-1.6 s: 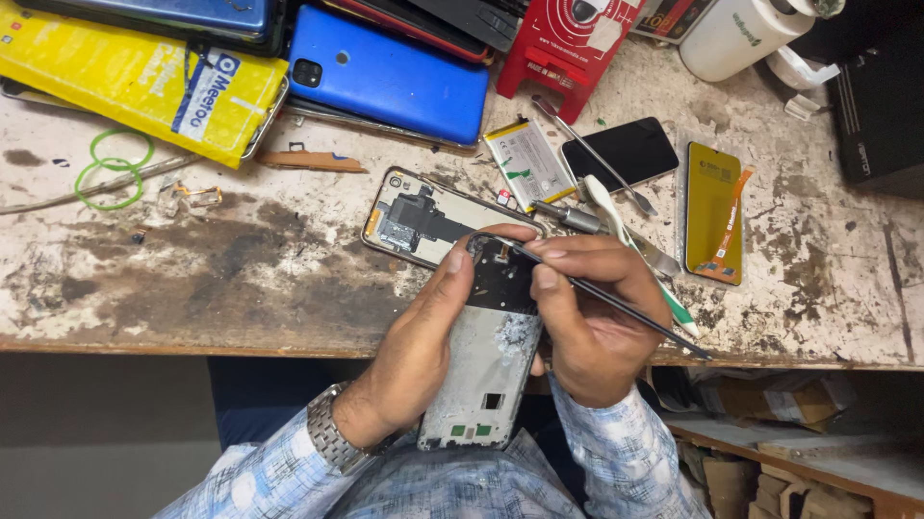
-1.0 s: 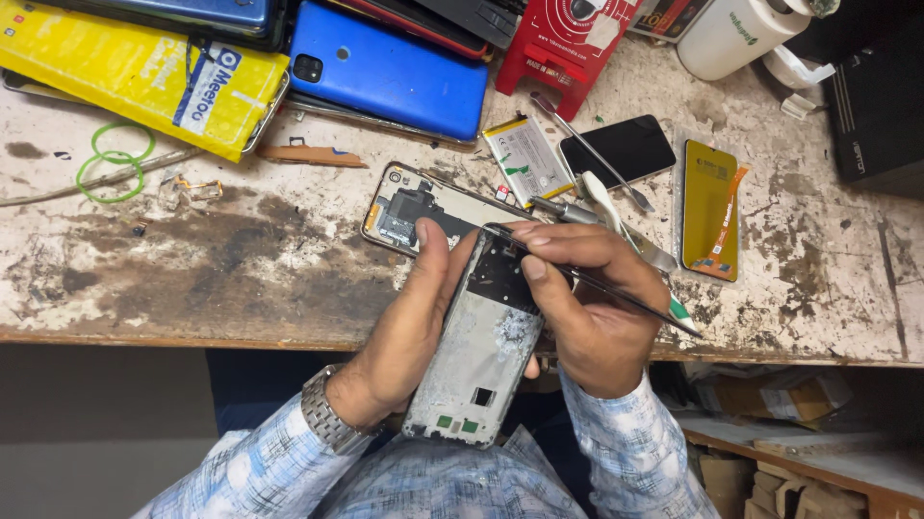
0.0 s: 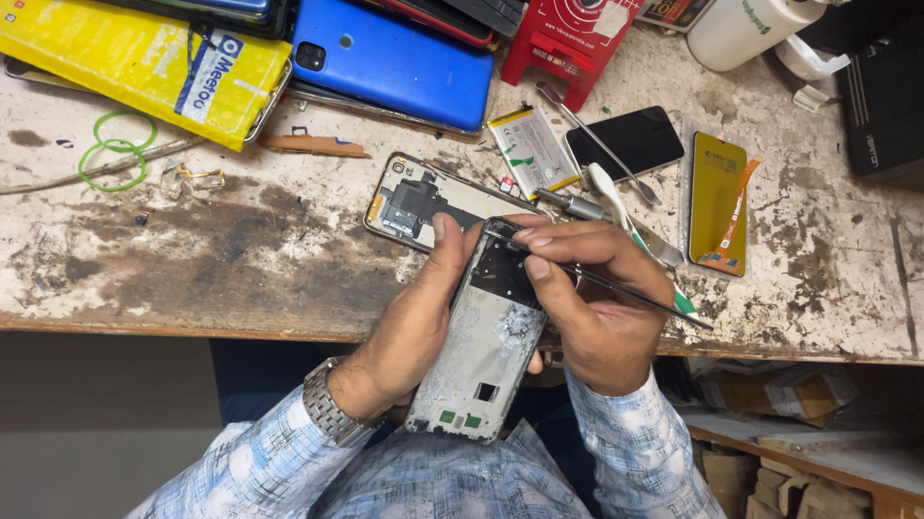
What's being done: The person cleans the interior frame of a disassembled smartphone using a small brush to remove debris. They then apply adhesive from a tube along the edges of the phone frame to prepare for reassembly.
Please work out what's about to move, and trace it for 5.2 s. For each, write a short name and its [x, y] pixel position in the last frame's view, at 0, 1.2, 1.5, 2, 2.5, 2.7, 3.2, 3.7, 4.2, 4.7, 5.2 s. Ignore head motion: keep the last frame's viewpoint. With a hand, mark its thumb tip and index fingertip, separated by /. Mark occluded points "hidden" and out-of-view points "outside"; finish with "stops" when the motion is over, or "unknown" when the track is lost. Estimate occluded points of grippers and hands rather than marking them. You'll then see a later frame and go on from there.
black tweezers: [601, 280] [579, 299] [581, 295] [584, 286] [584, 287] [581, 286] [583, 294] [581, 296] [579, 290] [585, 290] [590, 285]
left hand: [436, 212]/[538, 225] [432, 211]/[534, 201] [438, 210]/[538, 209] [442, 216]/[537, 216] stops
right hand: [535, 263]/[543, 252] [519, 275]/[532, 261] [519, 269]/[534, 260] [528, 261]/[543, 250] [527, 264]/[544, 256] [523, 261]/[540, 254] [524, 269]/[540, 261] [521, 274]/[535, 265] [523, 268]/[537, 261] [528, 265]/[545, 258] [536, 262]/[552, 253]

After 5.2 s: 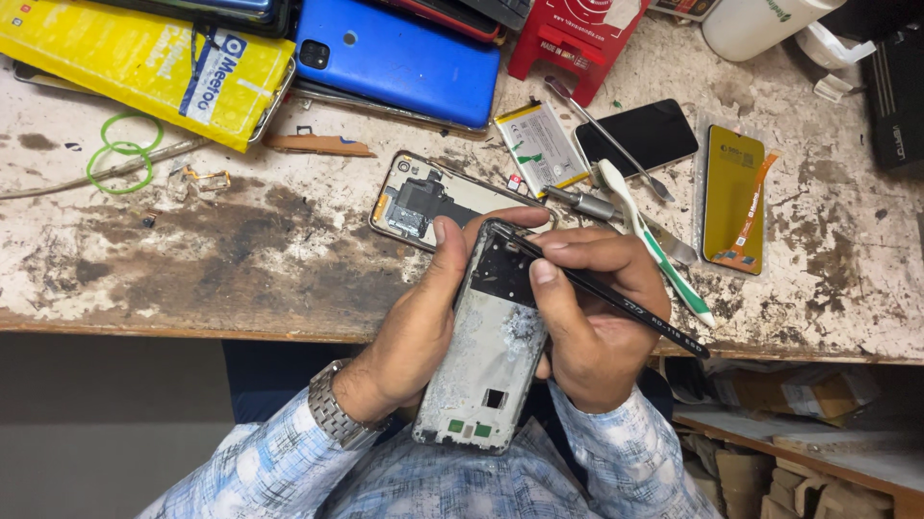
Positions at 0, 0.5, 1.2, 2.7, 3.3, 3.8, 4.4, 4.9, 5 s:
grey smartphone frame: [484, 337] [485, 339] [485, 343] [485, 342] [485, 342] [485, 345] [509, 325] [426, 262] [426, 246]
black tweezers: [599, 288] [601, 297] [606, 289] [606, 292] [604, 289] [628, 307] [681, 306] [658, 361] [667, 318]
left hand: [437, 215]/[544, 219] [441, 221]/[545, 227] [443, 218]/[549, 224] [446, 220]/[550, 226] [445, 219]/[549, 222] [435, 210]/[556, 222] [322, 214]/[513, 242] [496, 298]/[510, 232] [486, 282]/[501, 237]
right hand: [543, 264]/[560, 255] [533, 273]/[548, 260] [541, 269]/[557, 254] [540, 268]/[555, 257] [540, 265]/[552, 253] [572, 270]/[592, 255] [618, 271]/[644, 253] [641, 298]/[614, 270] [669, 287]/[631, 245]

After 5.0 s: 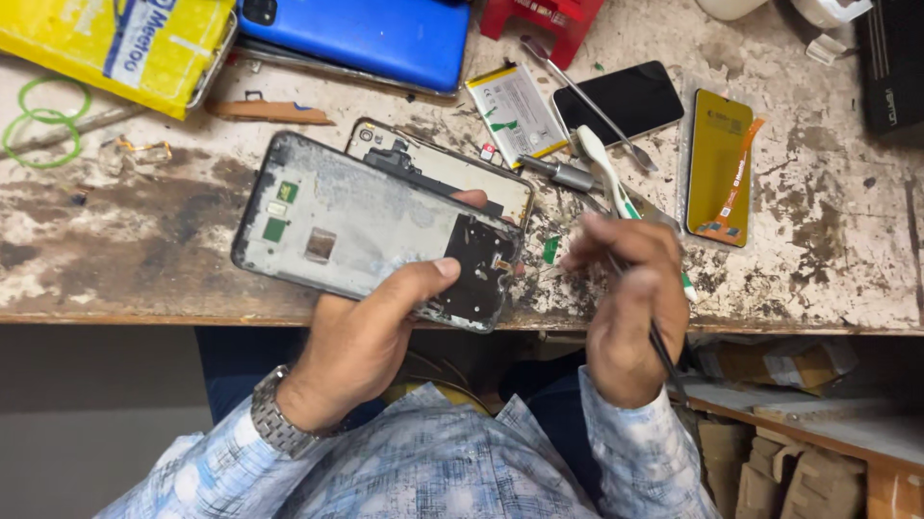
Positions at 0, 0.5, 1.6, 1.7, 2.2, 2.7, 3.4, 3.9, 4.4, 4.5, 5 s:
black tweezers: [638, 306] [597, 316] [577, 329] [581, 326] [584, 318] [588, 319] [584, 320] [612, 293] [537, 310] [533, 304] [651, 281]
left hand: [445, 271]/[462, 220] [440, 261]/[456, 229] [438, 269]/[464, 231] [439, 266]/[463, 225] [434, 264]/[459, 220] [435, 270]/[460, 225] [432, 270]/[464, 224] [444, 278]/[477, 237] [447, 291]/[485, 232] [451, 286]/[487, 236] [441, 281]/[483, 231]
right hand: [640, 273]/[601, 227] [544, 276]/[553, 263] [514, 285]/[524, 271] [517, 277]/[528, 269] [521, 273]/[530, 268] [521, 269]/[535, 268] [519, 270]/[530, 268] [569, 254]/[573, 235] [514, 272]/[510, 262] [514, 285]/[507, 262] [627, 193]/[651, 199]

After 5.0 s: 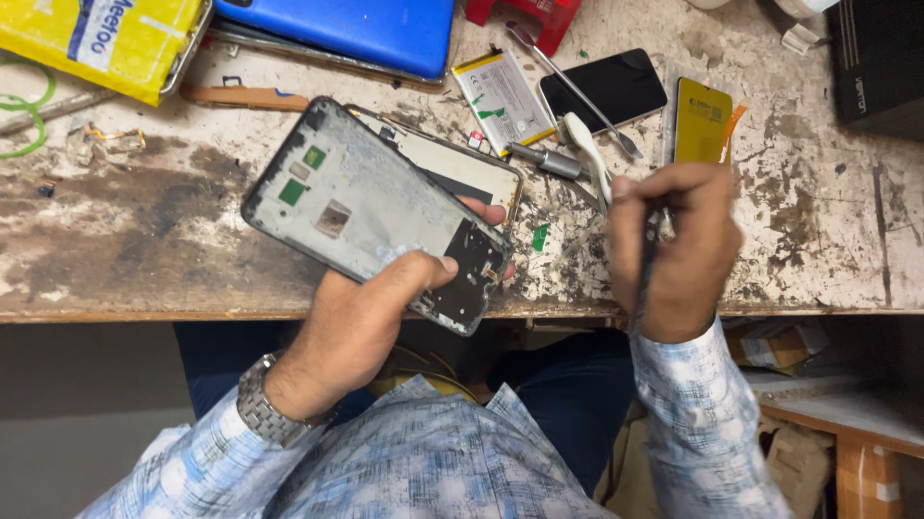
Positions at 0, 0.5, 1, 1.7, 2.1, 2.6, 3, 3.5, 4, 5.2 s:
grey smartphone frame: [378, 218] [368, 220] [362, 216] [360, 219] [366, 220] [371, 219] [369, 221] [367, 221] [375, 219] [389, 229]
black tweezers: [645, 267] [587, 303] [589, 286] [563, 313] [561, 314] [557, 308] [558, 310] [557, 309] [561, 308] [549, 304]
left hand: [438, 265]/[480, 214] [420, 257]/[465, 198] [417, 254]/[454, 195] [416, 249]/[451, 197] [426, 251]/[457, 208] [430, 253]/[460, 211] [427, 256]/[459, 209] [424, 255]/[458, 210] [432, 259]/[465, 216] [441, 267]/[474, 228]
right hand: [624, 178]/[648, 185] [539, 269]/[555, 245] [540, 267]/[565, 243] [518, 279]/[525, 268] [512, 283]/[517, 265] [507, 276]/[516, 261] [506, 268]/[514, 258] [507, 268]/[516, 260] [505, 268]/[544, 267] [496, 266]/[525, 266]

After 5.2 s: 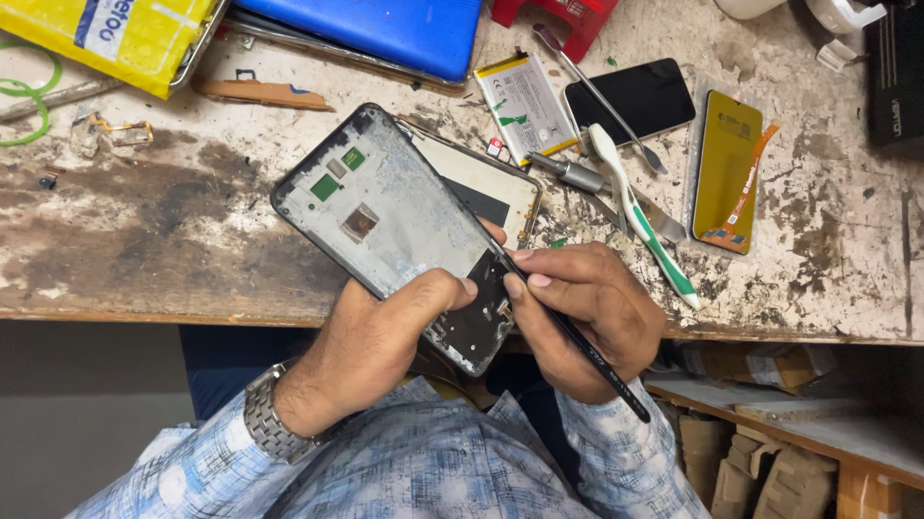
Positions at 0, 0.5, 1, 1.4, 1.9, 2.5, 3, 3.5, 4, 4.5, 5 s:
grey smartphone frame: [401, 239] [396, 237] [395, 237] [392, 234] [388, 233] [378, 383] [388, 223] [386, 229] [388, 227] [397, 234] [398, 234]
black tweezers: [564, 326] [565, 328] [578, 341] [577, 343] [603, 360] [647, 319] [599, 333] [595, 335] [594, 346] [580, 345] [579, 342]
left hand: [454, 281]/[489, 242] [454, 281]/[486, 236] [450, 281]/[485, 237] [448, 280]/[488, 235] [443, 280]/[479, 229] [520, 443]/[577, 310] [448, 263]/[484, 203] [443, 267]/[487, 214] [440, 269]/[486, 216] [450, 279]/[488, 225] [449, 278]/[492, 228]
right hand: [510, 282]/[542, 285] [508, 284]/[545, 288] [517, 288]/[550, 295] [519, 287]/[553, 297] [545, 303]/[573, 317] [621, 309]/[652, 291] [564, 313]/[582, 302] [555, 297]/[567, 297] [559, 305]/[570, 305] [539, 298]/[551, 295] [539, 298]/[557, 299]

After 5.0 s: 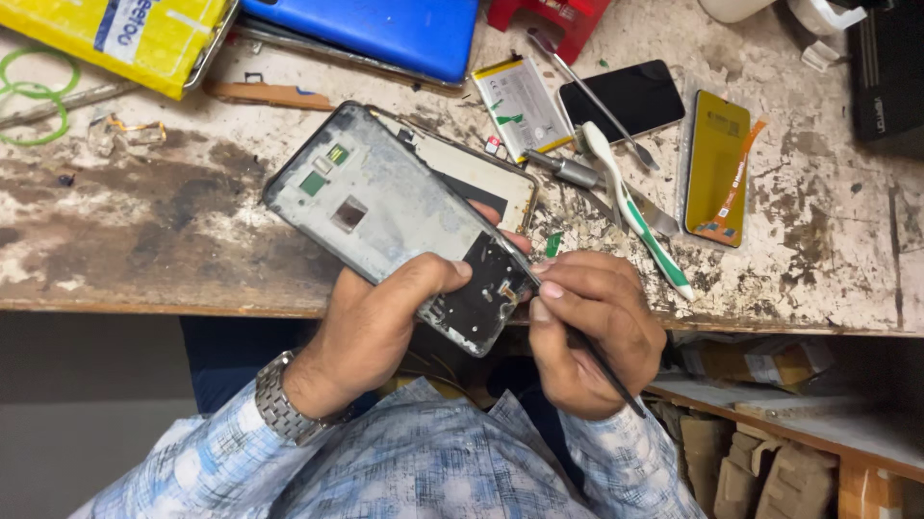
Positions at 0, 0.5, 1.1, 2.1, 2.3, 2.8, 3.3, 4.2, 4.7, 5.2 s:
grey smartphone frame: [397, 229] [398, 229] [402, 236] [408, 245] [410, 244] [418, 251] [395, 240] [384, 223] [385, 227] [389, 244]
black tweezers: [575, 330] [573, 315] [562, 321] [552, 315] [559, 326] [541, 295] [673, 359] [629, 341] [620, 354] [589, 344]
left hand: [447, 270]/[488, 222] [449, 273]/[490, 227] [451, 280]/[488, 230] [459, 288]/[490, 249] [458, 290]/[489, 248] [464, 295]/[486, 284] [468, 283]/[504, 236] [474, 235]/[491, 209] [469, 234]/[491, 208] [474, 260]/[497, 231]
right hand: [535, 290]/[551, 288] [535, 282]/[553, 277] [529, 287]/[541, 282] [518, 279]/[528, 275] [522, 285]/[531, 281] [501, 260]/[513, 250] [639, 321]/[660, 318] [589, 305]/[606, 294] [575, 309]/[586, 303] [559, 303]/[572, 294]

